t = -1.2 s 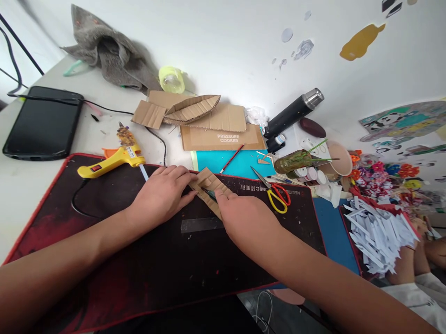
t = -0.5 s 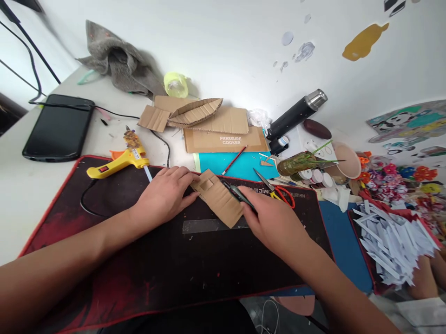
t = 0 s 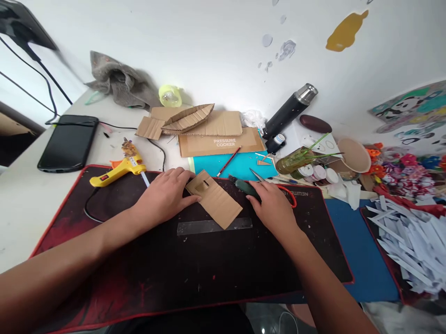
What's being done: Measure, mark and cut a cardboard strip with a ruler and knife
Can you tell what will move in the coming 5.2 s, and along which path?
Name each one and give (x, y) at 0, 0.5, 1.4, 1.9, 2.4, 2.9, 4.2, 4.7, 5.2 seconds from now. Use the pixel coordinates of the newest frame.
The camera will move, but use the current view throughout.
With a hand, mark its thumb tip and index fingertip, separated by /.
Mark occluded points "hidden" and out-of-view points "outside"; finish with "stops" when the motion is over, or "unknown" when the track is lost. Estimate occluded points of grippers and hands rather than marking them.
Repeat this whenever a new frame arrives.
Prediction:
rectangular cardboard strip with slot: (215, 199) (219, 198) (213, 220) (215, 220) (220, 226) stops
dark green utility knife: (248, 189) hidden hidden (250, 205) stops
left hand: (200, 195)/(194, 183) (209, 193)/(209, 189) (218, 195)/(220, 201) (217, 197)/(205, 207) (222, 196)/(213, 209) (222, 194)/(213, 209) (223, 202)/(210, 210) (225, 206)/(216, 213) (223, 202)/(215, 211)
right hand: (249, 194)/(247, 183) (225, 199)/(225, 195) (217, 200)/(217, 203) (217, 204)/(217, 209) (215, 204)/(217, 214) (214, 204)/(217, 218) (213, 207)/(217, 220) (216, 206)/(215, 207) (218, 203)/(219, 209)

